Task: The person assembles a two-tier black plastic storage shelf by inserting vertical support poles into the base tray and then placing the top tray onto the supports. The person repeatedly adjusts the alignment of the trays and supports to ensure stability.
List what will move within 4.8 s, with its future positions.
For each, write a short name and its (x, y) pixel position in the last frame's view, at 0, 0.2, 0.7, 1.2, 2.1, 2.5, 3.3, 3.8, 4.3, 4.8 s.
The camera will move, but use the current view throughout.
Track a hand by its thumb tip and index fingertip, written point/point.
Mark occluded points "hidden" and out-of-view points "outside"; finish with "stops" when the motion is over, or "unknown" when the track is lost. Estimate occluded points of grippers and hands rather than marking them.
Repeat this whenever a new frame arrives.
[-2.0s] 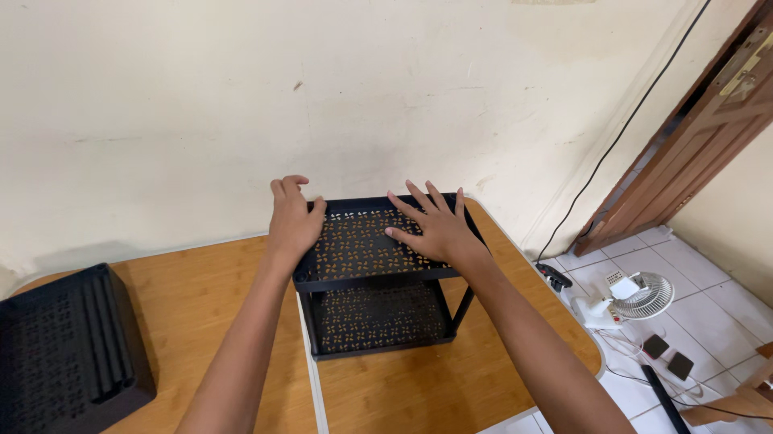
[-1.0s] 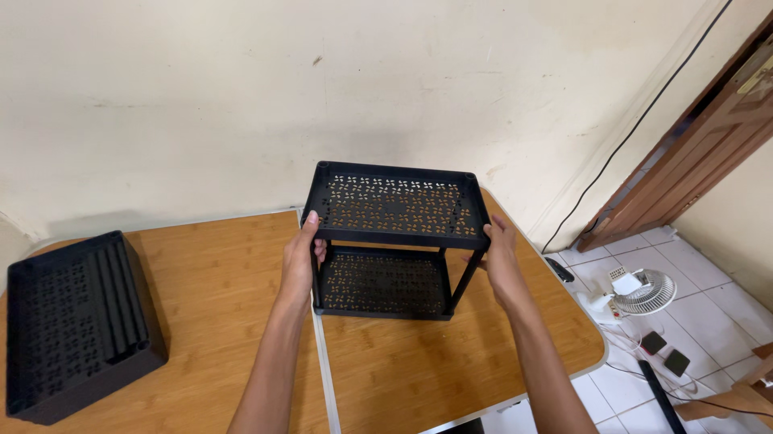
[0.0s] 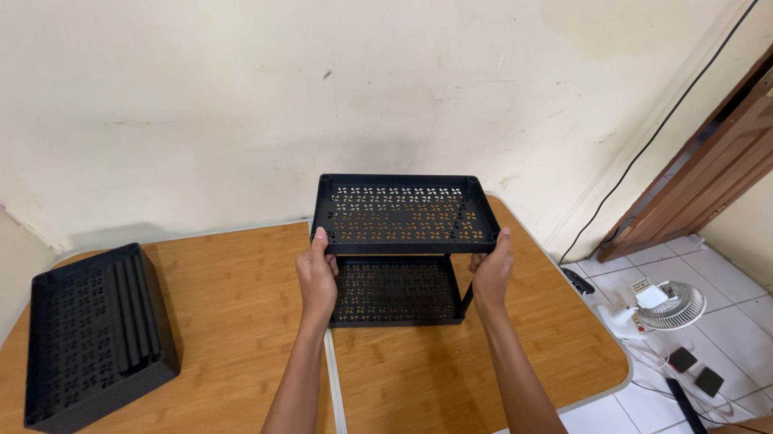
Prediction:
two-tier black plastic shelf: (402, 244) (401, 243) (399, 245) (399, 250) (401, 247) (400, 257) (399, 264) (400, 265) (400, 253) (398, 248)
left hand: (318, 231)/(325, 268) (321, 230)/(322, 268) (323, 233)/(324, 268) (325, 241)/(324, 278) (365, 189)/(329, 171) (349, 190)/(334, 192) (359, 175)/(348, 192) (354, 173)/(344, 191) (351, 168)/(343, 182) (356, 168)/(349, 175)
right hand: (509, 229)/(487, 256) (509, 228)/(488, 256) (504, 227)/(481, 249) (501, 213)/(499, 207) (404, 214)/(407, 176) (442, 184)/(442, 196) (445, 161)/(441, 180) (436, 155)/(443, 164) (425, 209)/(428, 178) (422, 206)/(431, 173)

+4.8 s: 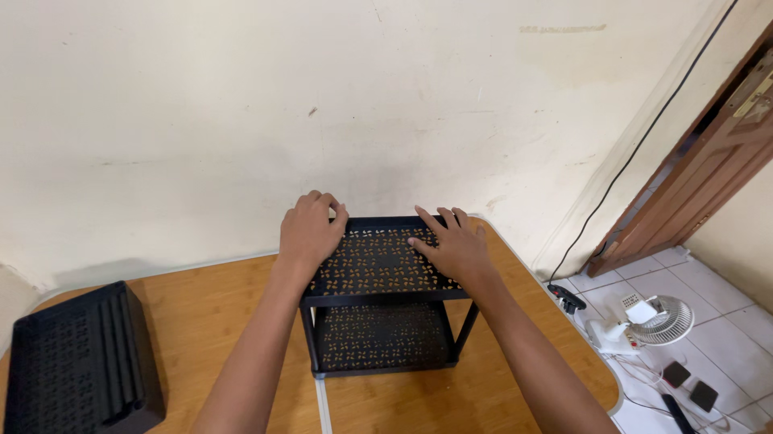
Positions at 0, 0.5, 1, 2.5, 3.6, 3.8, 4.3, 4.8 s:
two-tier black plastic shelf: (386, 287) (386, 287) (388, 286) (389, 292) (349, 287) (347, 285) (383, 286) (391, 288)
left hand: (341, 207)/(334, 213) (326, 224)/(315, 220) (304, 279)/(304, 284) (305, 280)/(307, 318) (270, 295)/(273, 328) (265, 294)/(269, 294) (306, 278)/(294, 254) (310, 279)/(308, 254)
right hand: (410, 241)/(418, 206) (411, 237)/(420, 204) (418, 236)/(437, 207) (493, 269)/(481, 299) (388, 240)/(391, 211) (387, 243)/(389, 209) (424, 230)/(432, 213) (434, 235)/(444, 216)

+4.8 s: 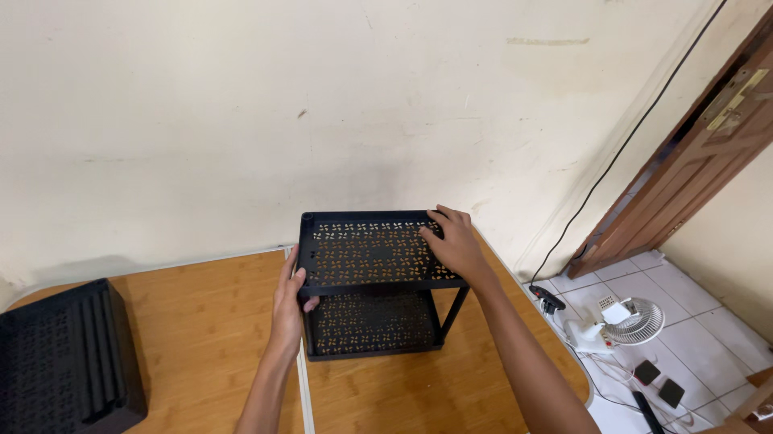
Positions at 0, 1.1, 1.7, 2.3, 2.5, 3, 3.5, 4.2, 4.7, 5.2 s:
two-tier black plastic shelf: (379, 278) (379, 271) (382, 271) (381, 273) (379, 279) (380, 295) (385, 295) (379, 291) (377, 276) (373, 277)
left hand: (300, 268)/(298, 245) (347, 222)/(322, 203) (355, 219)/(331, 198) (336, 228)/(314, 210) (327, 220)/(310, 220) (341, 184)/(335, 205) (354, 200)/(345, 222) (341, 194)/(334, 201) (306, 234)/(283, 215) (290, 272)/(303, 298)
right hand: (422, 228)/(432, 211) (409, 231)/(427, 201) (403, 242)/(422, 203) (408, 234)/(417, 203) (406, 234)/(412, 207) (412, 233)/(417, 223) (432, 166)/(442, 171) (409, 224)/(418, 219) (416, 209)/(423, 212) (491, 210)/(475, 199)

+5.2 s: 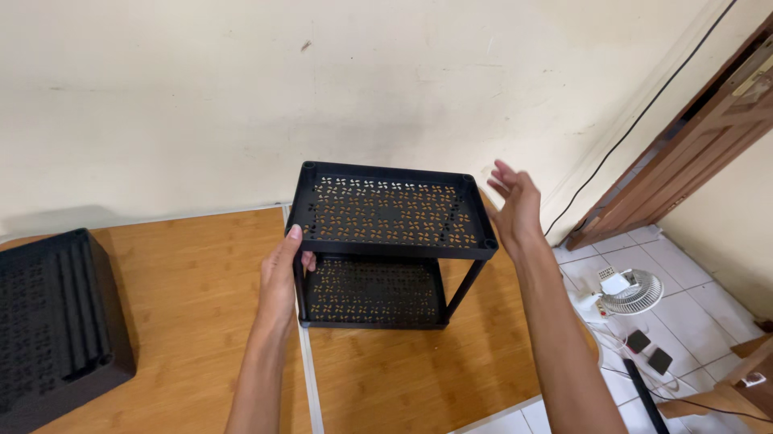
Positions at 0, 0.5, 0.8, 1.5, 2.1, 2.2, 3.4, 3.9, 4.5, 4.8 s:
two-tier black plastic shelf: (384, 240) (386, 236) (385, 218) (385, 222) (380, 226) (380, 224) (396, 243) (397, 243) (395, 239) (391, 237)
left hand: (294, 232)/(309, 261) (298, 222)/(305, 258) (300, 203)/(309, 232) (313, 192)/(283, 171) (442, 197)/(427, 171) (443, 196)/(427, 171) (419, 172)/(390, 190) (417, 171)/(391, 193) (300, 156)/(301, 160) (298, 169)/(318, 184)
right hand: (512, 171)/(492, 161) (500, 230)/(473, 243) (484, 207)/(470, 237) (483, 209)/(474, 238) (483, 200)/(476, 193) (481, 181)/(479, 175) (479, 172)/(453, 187) (479, 175)/(457, 169) (470, 171)/(452, 175) (476, 172)/(458, 188)

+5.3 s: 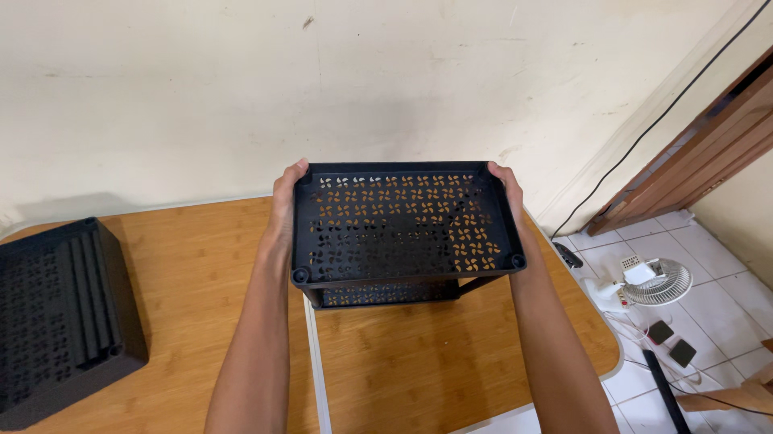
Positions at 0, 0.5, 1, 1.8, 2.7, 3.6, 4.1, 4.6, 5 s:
two-tier black plastic shelf: (402, 235) (393, 230) (392, 230) (399, 219) (393, 228) (394, 225) (396, 225) (401, 229) (399, 233)
left hand: (301, 161)/(315, 180) (302, 157)/(321, 173) (308, 150)/(289, 142) (310, 203)/(291, 202) (307, 218)/(312, 249) (303, 224)/(307, 257) (288, 207)/(294, 203) (312, 150)/(325, 163) (311, 152)/(323, 163)
right hand: (493, 161)/(467, 175) (455, 173)/(464, 153) (449, 179)/(468, 152) (495, 174)/(482, 159) (509, 217)/(486, 237) (494, 181)/(490, 165) (483, 154)/(476, 152) (495, 157)/(473, 175) (484, 154)/(473, 150)

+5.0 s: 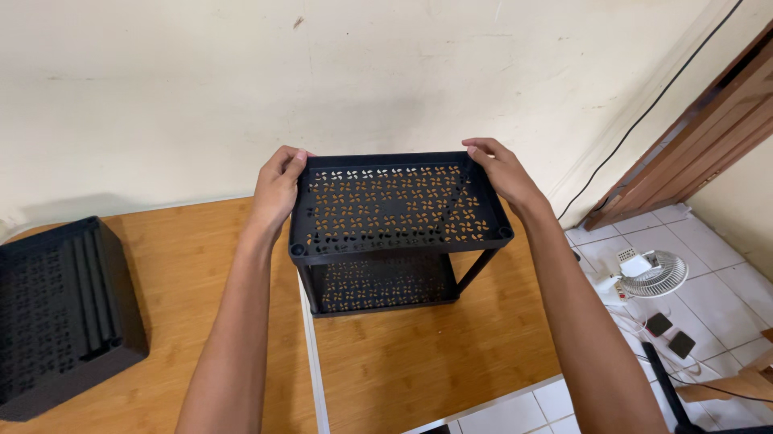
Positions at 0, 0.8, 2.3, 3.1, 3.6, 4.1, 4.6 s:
black plastic support pole: (75, 297) (75, 297) (75, 297) (75, 297) (68, 292) (15, 200) (171, 98)
left hand: (302, 150)/(314, 161) (341, 139)/(328, 161) (316, 174)/(311, 157) (20, 287)/(21, 272) (71, 286)/(47, 276) (32, 218)/(0, 180) (197, 138)/(180, 109)
right hand: (471, 149)/(461, 146) (428, 177)/(450, 142) (414, 159)/(407, 147) (88, 276)/(54, 251) (72, 295)/(60, 268) (55, 228)/(28, 185) (269, 164)/(271, 137)

